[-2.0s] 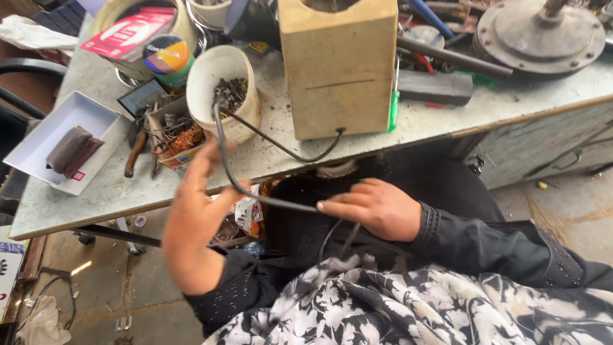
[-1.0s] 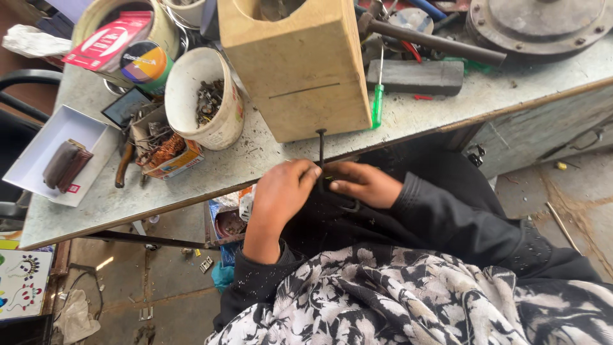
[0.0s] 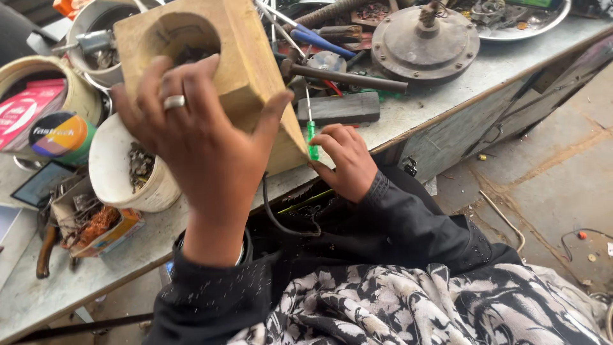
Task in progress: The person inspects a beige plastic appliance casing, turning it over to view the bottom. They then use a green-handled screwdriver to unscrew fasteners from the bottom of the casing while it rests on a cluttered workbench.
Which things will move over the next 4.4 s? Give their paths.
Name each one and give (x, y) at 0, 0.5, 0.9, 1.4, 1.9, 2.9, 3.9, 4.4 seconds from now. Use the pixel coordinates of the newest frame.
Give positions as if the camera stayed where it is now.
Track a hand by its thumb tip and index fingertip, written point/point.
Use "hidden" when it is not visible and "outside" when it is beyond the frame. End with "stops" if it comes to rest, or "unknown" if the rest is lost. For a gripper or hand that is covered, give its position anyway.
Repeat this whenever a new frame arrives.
beige plastic appliance casing: (225, 81) (196, 96) (200, 106) (220, 133) (211, 122) (216, 159) (202, 153) (235, 152)
green-handled screwdriver: (310, 126) (310, 126) (323, 144) (318, 136) (313, 128) (340, 108) stops
left hand: (281, 97)/(212, 74) (275, 156)/(208, 134) (277, 207)/(244, 199) (287, 268)/(270, 295) (268, 247)/(228, 228) (188, 272)/(105, 245) (172, 267)/(103, 237) (168, 290)/(96, 260)
right hand: (314, 167)/(312, 146) (313, 162)/(315, 139) (321, 155)/(315, 137) (321, 153)/(316, 136) (333, 145)/(325, 127) (363, 123)/(364, 101) (299, 151)/(292, 102) (357, 98)/(347, 55)

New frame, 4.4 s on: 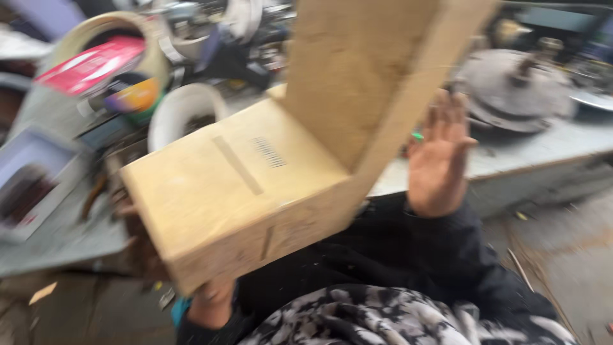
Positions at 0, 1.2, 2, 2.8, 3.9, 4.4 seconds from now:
beige plastic appliance casing: (302, 153) (307, 153) (357, 160) (351, 130) (286, 67) (288, 63)
left hand: (219, 277)/(155, 226) (223, 225)/(153, 195) (250, 198)/(167, 182) (229, 128)/(210, 92) (296, 202)/(252, 166) (285, 196)/(245, 158)
right hand: (472, 144)/(457, 92) (403, 103)/(369, 88) unknown

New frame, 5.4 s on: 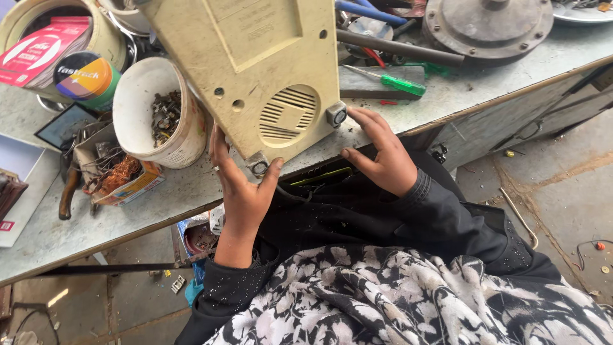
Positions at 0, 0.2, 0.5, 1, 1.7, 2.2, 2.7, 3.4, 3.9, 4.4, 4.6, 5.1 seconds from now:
beige plastic appliance casing: (259, 62) (256, 58) (242, 52) (240, 24) (239, 42) (259, 58) (230, 41) (235, 33) stops
green-handled screwdriver: (385, 80) (385, 80) (385, 80) (398, 81) (395, 85) (390, 80) stops
left hand: (282, 160)/(222, 128) (279, 161)/(222, 129) (269, 162)/(211, 125) (238, 106)/(177, 56) (240, 100)/(180, 63) (242, 96)/(190, 52) (231, 93)/(174, 61) (259, 165)/(205, 143) (257, 175)/(247, 174) (251, 174)/(244, 174) (248, 174)/(241, 172) (241, 179)/(230, 173)
right hand: (344, 154)/(348, 109) (353, 151)/(353, 117) (387, 121)/(388, 98) (400, 107)/(397, 85) (405, 104)/(396, 86) (397, 101)/(393, 85) (393, 100)/(396, 75) (395, 102)/(397, 78) stops

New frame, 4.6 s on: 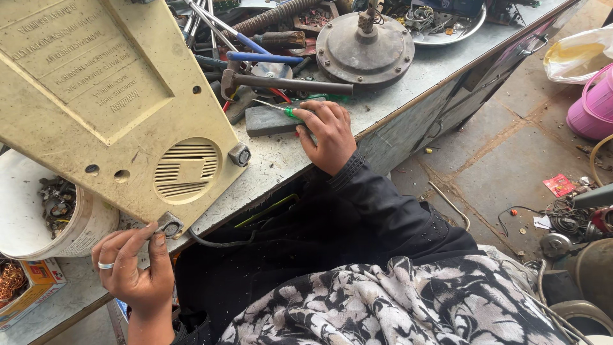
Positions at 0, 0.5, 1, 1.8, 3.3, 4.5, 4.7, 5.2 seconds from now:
beige plastic appliance casing: (115, 99) (115, 99) (115, 99) (115, 99) (122, 92) (123, 106) (125, 108) (126, 119)
green-handled screwdriver: (289, 111) (290, 112) (289, 111) (289, 111) (298, 153) (289, 173) stops
left hand: (163, 232)/(155, 231) (156, 239)/(142, 235) (156, 238)/(144, 233) (152, 230)/(134, 228) (123, 184)/(48, 142) (116, 180)/(44, 141) (118, 179)/(47, 139) (119, 175)/(55, 136)
right hand: (300, 131)/(295, 112) (300, 130)/(295, 111) (300, 130)/(295, 112) (299, 130)/(295, 112) (300, 159)/(290, 149) (289, 183)/(282, 166) (286, 181)/(279, 168) (287, 178)/(272, 164)

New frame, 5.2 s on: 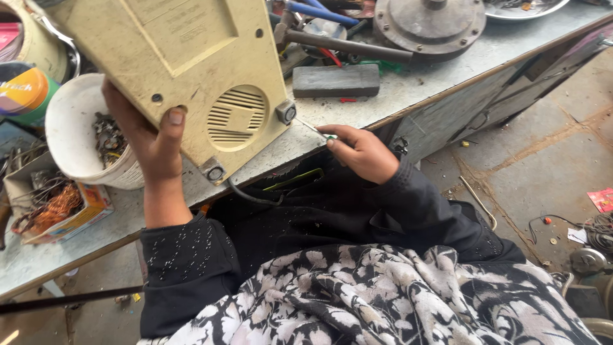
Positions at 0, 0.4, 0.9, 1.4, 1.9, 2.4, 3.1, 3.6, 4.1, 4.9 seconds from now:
beige plastic appliance casing: (187, 59) (188, 58) (188, 57) (189, 47) (188, 50) (189, 54) (191, 69) stops
green-handled screwdriver: (328, 138) (325, 143) (323, 142) (326, 143) (319, 139) (318, 138) (322, 147) (322, 148) (328, 147) (330, 153)
left hand: (177, 113)/(120, 67) (177, 114)/(121, 66) (177, 114)/(121, 68) (179, 113)/(116, 62) (179, 110)/(119, 59) (182, 109)/(121, 58) (315, 146)/(318, 128) (311, 149)/(318, 135) (324, 155)/(331, 135) (325, 156)/(331, 139)
right hand: (330, 144)/(316, 128) (330, 145)/(315, 137) (328, 145)/(314, 135) (324, 150)/(315, 130) (323, 150)/(315, 133) (329, 152)/(316, 131) (327, 156)/(330, 147) (331, 163)/(337, 155) (339, 162)/(337, 147) (332, 165)/(340, 150)

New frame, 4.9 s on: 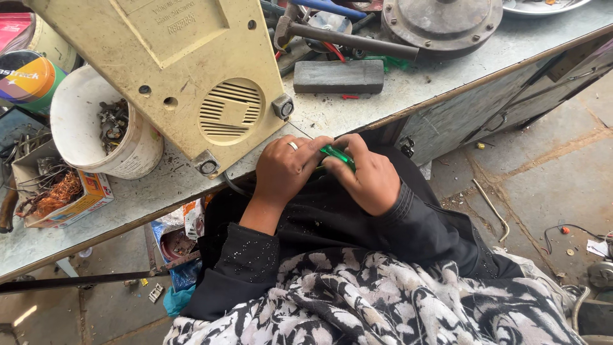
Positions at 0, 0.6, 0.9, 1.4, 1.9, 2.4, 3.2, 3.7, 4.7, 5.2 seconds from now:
beige plastic appliance casing: (175, 58) (175, 58) (175, 58) (175, 58) (175, 58) (175, 58) (175, 58) (175, 58) (196, 90) (199, 93)
green-handled screwdriver: (327, 149) (326, 145) (325, 144) (326, 149) (326, 141) (340, 143) (357, 133) (355, 140) (261, 188) (277, 185)
left hand: (323, 152)/(329, 136) (323, 149)/(328, 133) (322, 150)/(327, 132) (325, 153)/(329, 135) (299, 150)/(288, 127) (297, 133)/(288, 119) (306, 131)/(301, 126) (311, 182)/(312, 172) (211, 167)/(170, 126) (227, 169)/(183, 128)
right hand: (328, 162)/(336, 147) (334, 156)/(336, 143) (334, 158)/(332, 143) (340, 160)/(329, 144) (344, 155)/(328, 140) (350, 155)/(339, 136) (360, 146)/(355, 125) (358, 151)/(355, 130) (273, 194)/(258, 182) (291, 187)/(273, 180)

